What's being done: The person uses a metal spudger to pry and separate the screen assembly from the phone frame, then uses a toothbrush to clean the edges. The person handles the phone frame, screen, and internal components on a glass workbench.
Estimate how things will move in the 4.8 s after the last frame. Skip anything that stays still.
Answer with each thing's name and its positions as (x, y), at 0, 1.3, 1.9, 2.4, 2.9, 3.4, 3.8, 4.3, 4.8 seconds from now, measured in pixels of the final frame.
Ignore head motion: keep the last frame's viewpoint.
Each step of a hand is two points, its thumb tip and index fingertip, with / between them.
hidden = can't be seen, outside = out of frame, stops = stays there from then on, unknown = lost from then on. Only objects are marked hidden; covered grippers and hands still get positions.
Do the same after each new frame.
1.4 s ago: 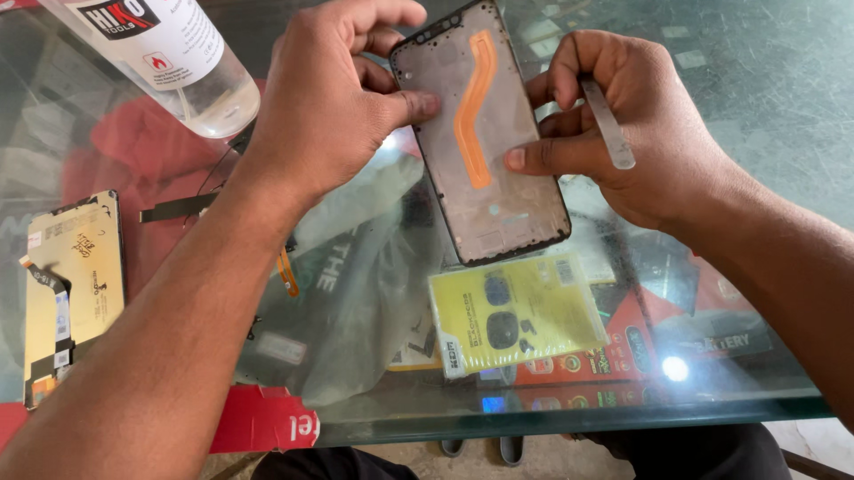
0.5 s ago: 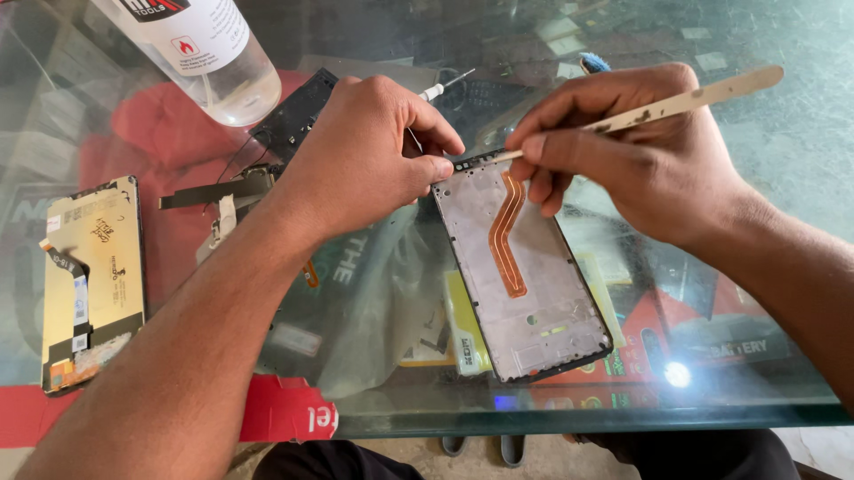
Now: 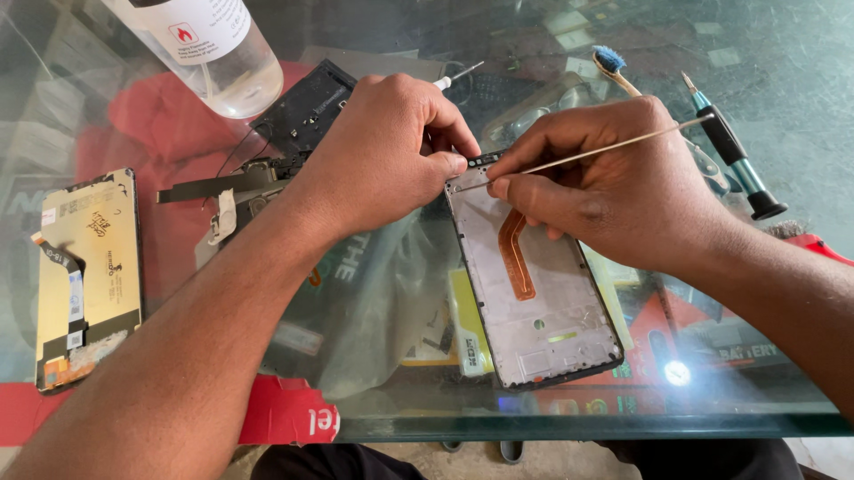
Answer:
flat metal spudger: (587, 153) (583, 158) (590, 158) (592, 159) (576, 160) (574, 190) (574, 177) (569, 186) (572, 185)
left hand: (458, 161)/(469, 150) (415, 58)/(419, 41) (278, 263)/(241, 207) (266, 64)/outside (440, 165)/(448, 153) (434, 165)/(449, 159) (437, 156)/(453, 154) stops
right hand: (508, 187)/(500, 183) (515, 178)/(498, 173) (525, 172)/(498, 169) (529, 173)/(504, 169) (505, 184)/(506, 177) (512, 200)/(502, 193) stops

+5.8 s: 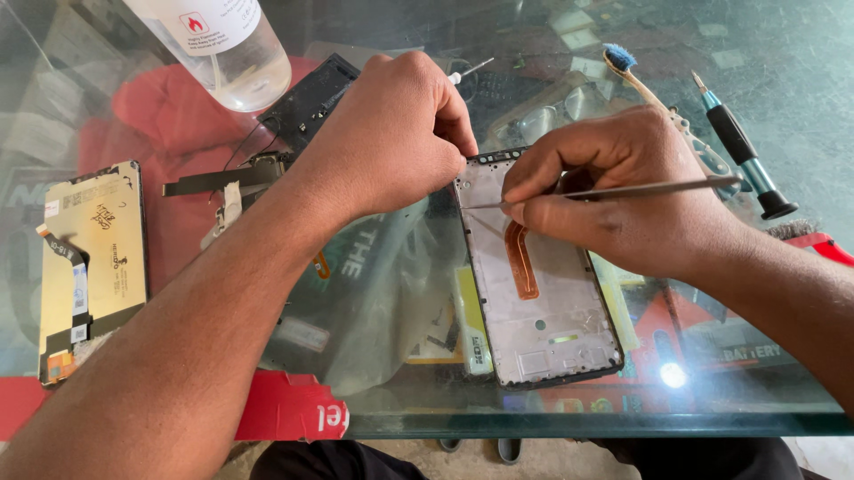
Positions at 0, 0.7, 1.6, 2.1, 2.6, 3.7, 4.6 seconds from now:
gray phone frame with copper heat pipe: (536, 264) (532, 264) (550, 275) (548, 274) (537, 279) (540, 282) (565, 188)
flat metal spudger: (603, 193) (597, 193) (572, 240) (612, 232) (591, 271) (677, 170) (717, 110)
left hand: (450, 154)/(463, 149) (446, 153)/(461, 152) (458, 170)/(461, 166) (458, 169)/(466, 160) (455, 167)/(462, 162) (467, 172)/(463, 173) (499, 198)/(533, 124)
right hand: (523, 205)/(514, 198) (525, 205)/(516, 197) (510, 225)/(515, 212) (536, 236)/(533, 228) (517, 249)/(528, 241) (579, 135)/(555, 141) (605, 67)/(643, 60)

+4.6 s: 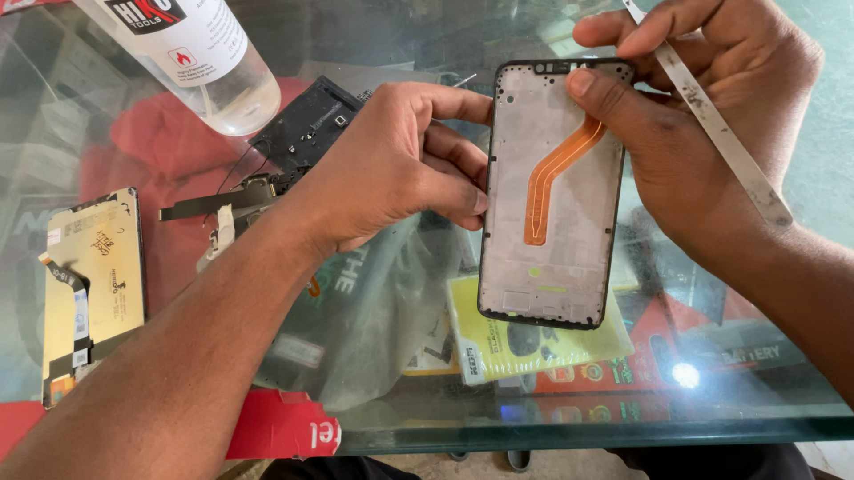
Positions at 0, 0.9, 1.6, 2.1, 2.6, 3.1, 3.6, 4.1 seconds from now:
gray phone frame with copper heat pipe: (552, 193) (553, 193) (505, 179) (520, 233) (521, 256) (528, 335) (520, 338) (522, 340)
flat metal spudger: (702, 109) (698, 112) (688, 139) (677, 132) (674, 137) (713, 114) (644, 165) (645, 184)
left hand: (486, 206)/(518, 130) (492, 207)/(510, 133) (467, 138)/(466, 127) (469, 125)/(478, 114) (465, 130)/(474, 136) (480, 221)/(475, 210) (458, 245)/(446, 214) (460, 241)/(445, 221)
right hand: (586, 70)/(624, 62) (586, 72)/(619, 61) (548, 145)/(588, 88) (549, 138)/(586, 102) (542, 141)/(585, 110) (614, 92)/(555, 104) (565, 182)/(537, 196) (537, 219)/(536, 211)

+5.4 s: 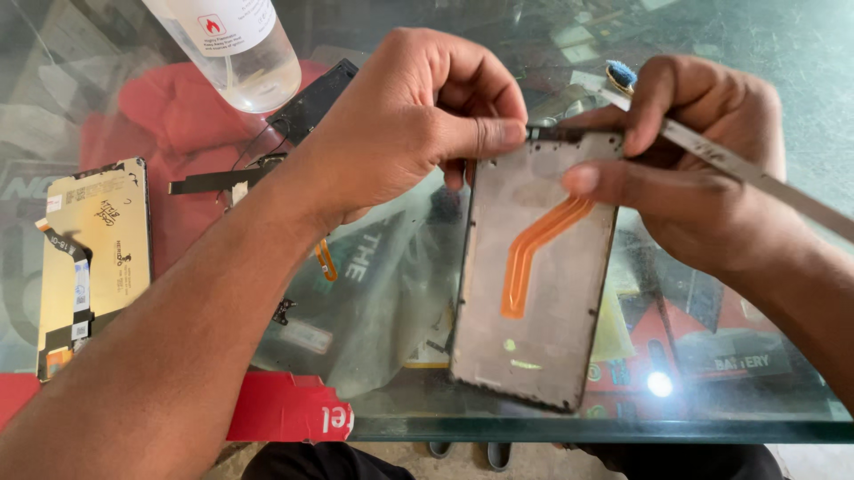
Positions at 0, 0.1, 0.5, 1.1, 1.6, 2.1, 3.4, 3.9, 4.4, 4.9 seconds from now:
gray phone frame with copper heat pipe: (536, 267) (531, 260) (523, 317) (534, 261) (537, 266) (538, 269) (535, 235) (528, 209) (497, 240) (555, 224)
flat metal spudger: (721, 157) (744, 130) (681, 191) (739, 161) (743, 171) (742, 173) (717, 145) (712, 168) (737, 128) (711, 153)
left hand: (522, 135)/(512, 141) (503, 129)/(531, 106) (533, 201)/(557, 156) (481, 103)/(522, 126) (495, 141)/(526, 137) (478, 92)/(530, 135) (482, 79)/(523, 112) (541, 125)/(564, 70) (517, 144)/(502, 127) (503, 160)/(522, 107)
right hand: (586, 165)/(627, 170) (646, 114)/(671, 141) (550, 233)/(643, 158) (578, 175)/(668, 125) (580, 186)/(676, 135) (578, 188)/(676, 134) (577, 139)/(654, 110) (579, 148)/(634, 143) (603, 106)/(638, 106) (572, 160)/(642, 136)

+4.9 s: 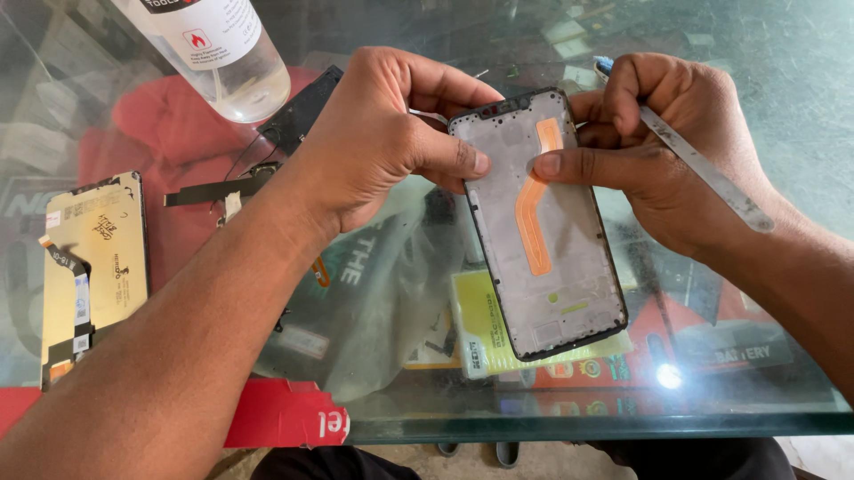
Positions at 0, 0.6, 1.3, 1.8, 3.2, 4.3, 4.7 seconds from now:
gray phone frame with copper heat pipe: (538, 224) (539, 233) (544, 273) (547, 279) (540, 286) stops
flat metal spudger: (685, 151) (700, 141) (651, 179) (604, 191) (600, 198) stops
left hand: (483, 164)/(501, 111) (463, 120)/(496, 118) (456, 210)/(482, 161) (466, 219)/(496, 165) (459, 173)/(485, 164) stops
right hand: (552, 161)/(618, 136) (571, 131)/(617, 142) (542, 185)/(547, 169) (518, 206)/(514, 201) (509, 210)/(510, 206) (512, 212)/(513, 211) (516, 214)/(514, 211)

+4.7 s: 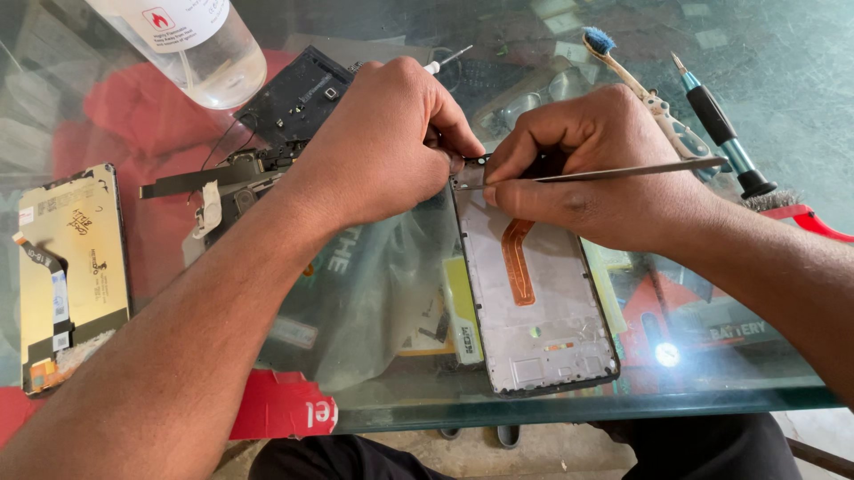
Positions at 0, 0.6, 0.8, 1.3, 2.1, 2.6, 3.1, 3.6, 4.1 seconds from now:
right hand: (503, 192)/(502, 190) (501, 189)/(503, 186) (502, 188)/(506, 188) (503, 197)/(499, 194) (502, 197)/(501, 197) (506, 206)/(507, 208) (510, 205)/(509, 204) (505, 206)/(506, 203) (505, 196)/(504, 190)

